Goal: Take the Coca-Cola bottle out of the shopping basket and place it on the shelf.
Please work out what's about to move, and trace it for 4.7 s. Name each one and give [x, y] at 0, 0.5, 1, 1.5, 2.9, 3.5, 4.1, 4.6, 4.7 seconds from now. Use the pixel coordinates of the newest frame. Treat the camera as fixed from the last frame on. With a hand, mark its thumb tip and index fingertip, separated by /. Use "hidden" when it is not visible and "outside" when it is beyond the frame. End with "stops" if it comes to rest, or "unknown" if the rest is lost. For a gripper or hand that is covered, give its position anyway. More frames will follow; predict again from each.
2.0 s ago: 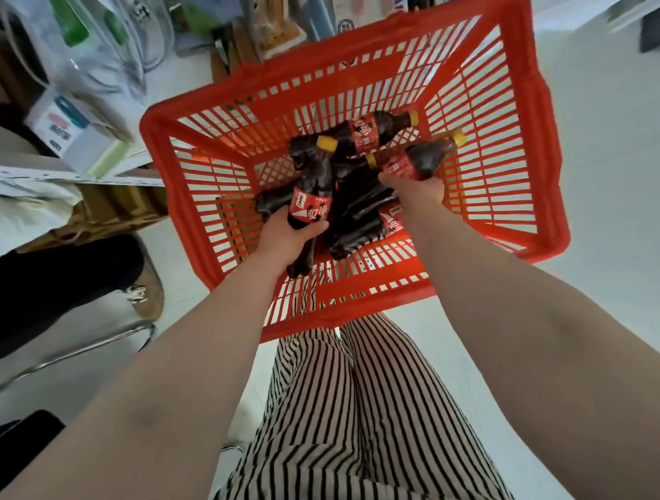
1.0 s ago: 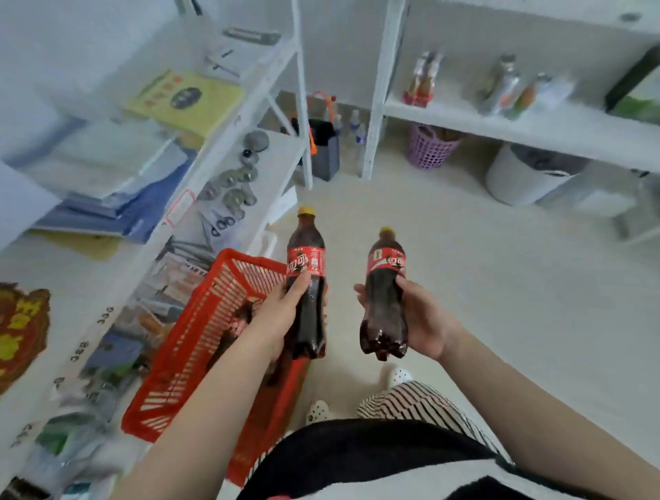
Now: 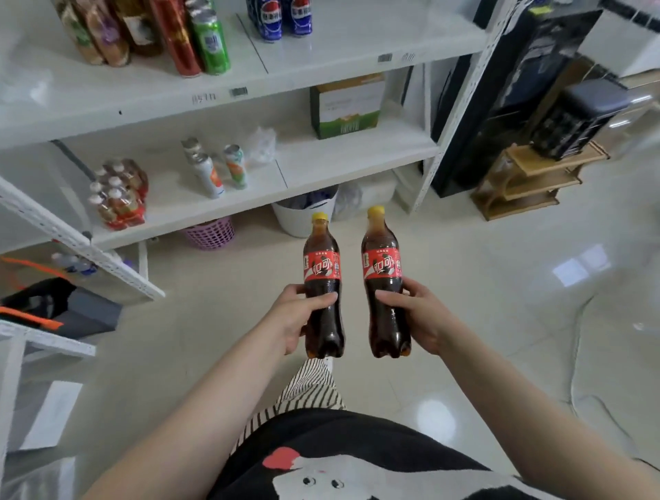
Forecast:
Coca-Cola bottle with yellow cap: [323, 286] [371, 123] [411, 32] outside outside outside outside outside outside
Coca-Cola bottle with yellow cap: [384, 283] [414, 120] [443, 30] outside outside outside outside outside outside
left hand: [338, 294]/[320, 286] [376, 163]/[358, 166] [404, 81]/[385, 86] outside outside outside outside [353, 56]/[341, 44] [352, 81]/[338, 70]
right hand: [376, 299]/[374, 284] [400, 166]/[400, 166] [428, 75]/[421, 84] outside outside outside outside [375, 44]/[366, 34] [372, 65]/[361, 56]

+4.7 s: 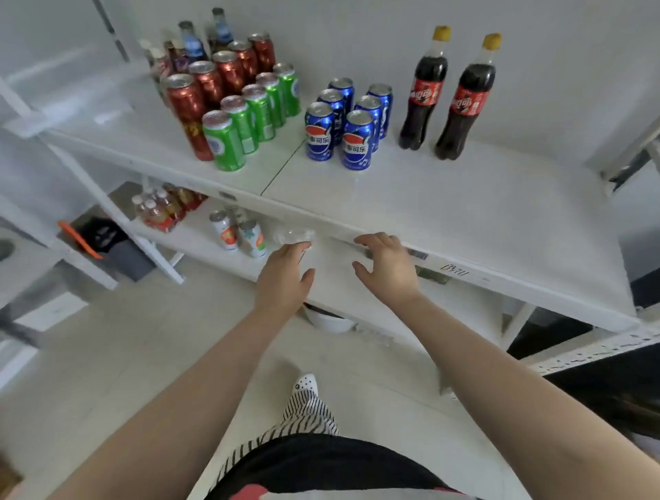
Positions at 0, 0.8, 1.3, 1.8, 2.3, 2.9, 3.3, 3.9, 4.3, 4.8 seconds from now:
left hand: [310, 271]/[307, 245] outside outside outside outside outside outside outside outside outside
right hand: [358, 264]/[358, 242] outside outside outside outside outside outside outside outside outside

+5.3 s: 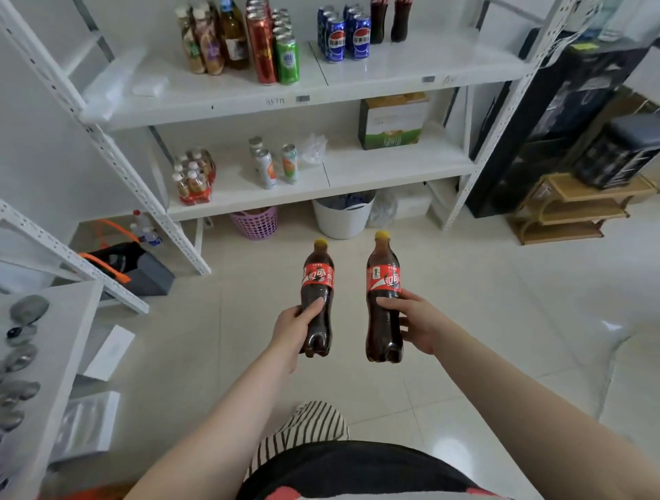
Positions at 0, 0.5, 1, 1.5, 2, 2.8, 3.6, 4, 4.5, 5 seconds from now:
Coca-Cola bottle with yellow cap: [318, 297] [364, 205] [396, 151] [412, 95] [407, 31] [393, 7] [394, 8] [392, 9] [387, 6] [385, 3]
Coca-Cola bottle with yellow cap: [384, 297] [408, 214] [437, 162] [444, 103] [436, 41] [423, 1] [419, 4] [420, 5] [415, 1] outside
left hand: [323, 302]/[323, 316] [366, 212]/[364, 223] [398, 157]/[397, 166] [413, 104]/[411, 114] [407, 42]/[407, 49] [402, 29]/[385, 23] [401, 37]/[388, 30] [398, 38]/[385, 33] [391, 36]/[378, 32] [388, 34]/[376, 29]
right hand: [375, 304]/[378, 294] [402, 218]/[404, 216] [431, 164]/[430, 167] [440, 107]/[435, 112] [434, 43]/[428, 53] [420, 22]/[420, 6] [415, 32]/[418, 19] [413, 37]/[416, 26] [407, 32]/[412, 26] [405, 31]/[411, 26]

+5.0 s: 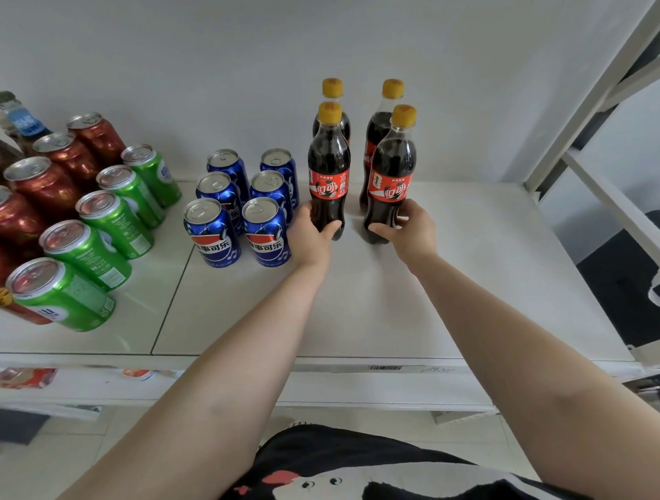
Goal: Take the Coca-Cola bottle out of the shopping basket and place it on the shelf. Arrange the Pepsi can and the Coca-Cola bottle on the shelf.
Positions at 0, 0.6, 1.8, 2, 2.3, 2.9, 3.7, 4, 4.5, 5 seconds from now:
left hand: [338, 222]/[318, 205] [339, 217]/[319, 201] [323, 273]/[309, 250] [272, 322]/[264, 294] [141, 469]/[134, 432] outside unknown
right hand: [371, 226]/[389, 208] [370, 223]/[388, 204] [373, 266]/[386, 241] [323, 303]/[328, 272] [202, 416]/[199, 379] outside outside unknown

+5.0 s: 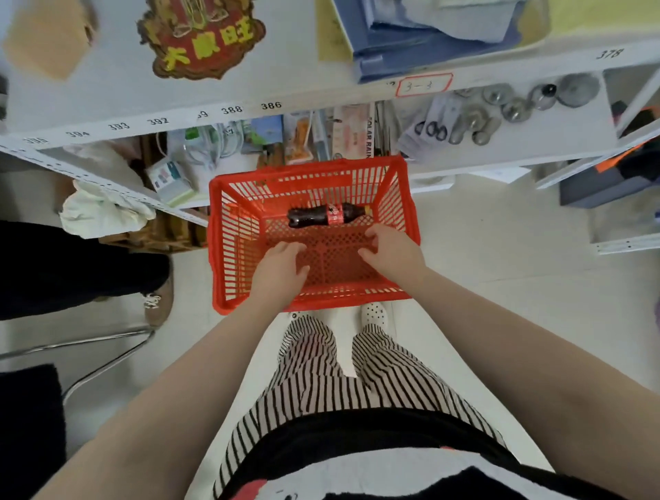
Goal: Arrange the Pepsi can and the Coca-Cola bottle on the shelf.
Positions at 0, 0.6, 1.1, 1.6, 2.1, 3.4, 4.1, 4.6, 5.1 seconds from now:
Coca-Cola bottle with yellow cap: [329, 214] [329, 214] [328, 214] [327, 228] [369, 272] outside outside outside hidden
left hand: [306, 264]/[303, 245] [301, 222]/[290, 210] [309, 214]/[286, 212] [305, 235]/[290, 225] [339, 299]/[332, 280] outside outside outside outside
right hand: [360, 247]/[367, 232] [343, 226]/[355, 228] [346, 204]/[350, 219] [344, 220]/[351, 227] [402, 250]/[415, 257] outside outside outside unknown

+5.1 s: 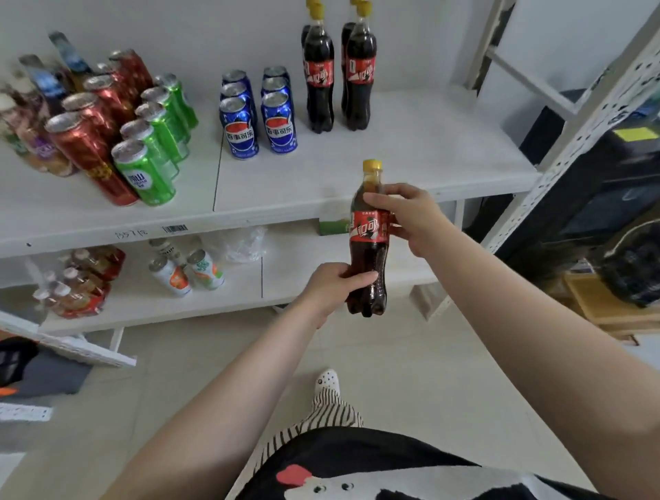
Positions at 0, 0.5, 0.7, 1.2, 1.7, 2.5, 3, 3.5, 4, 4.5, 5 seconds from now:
Coca-Cola bottle with yellow cap: [360, 68] [360, 68] [360, 68] [360, 68] [360, 68] [360, 68] [360, 68] [360, 68] [353, 91] stops
Coca-Cola bottle with yellow cap: [369, 239] [329, 96] [326, 94] [324, 87] [325, 90] [321, 83] [321, 82] [316, 72] stops
left hand: [376, 274]/[368, 284] [337, 140]/[331, 134] [334, 135]/[327, 129] [334, 128]/[324, 128] [318, 48]/[286, 36] [322, 53]/[300, 40] [321, 52]/[301, 41] [367, 51]/[352, 31] [368, 36]/[350, 29] [365, 36]/[350, 33] [366, 39]/[350, 36]
right hand: [365, 198]/[373, 192] [325, 68]/[332, 55] [323, 74]/[328, 57] [323, 76]/[330, 66] [323, 108]/[338, 102] [313, 117]/[326, 100] [314, 118]/[327, 99] [361, 111]/[375, 110] [353, 98]/[366, 86] stops

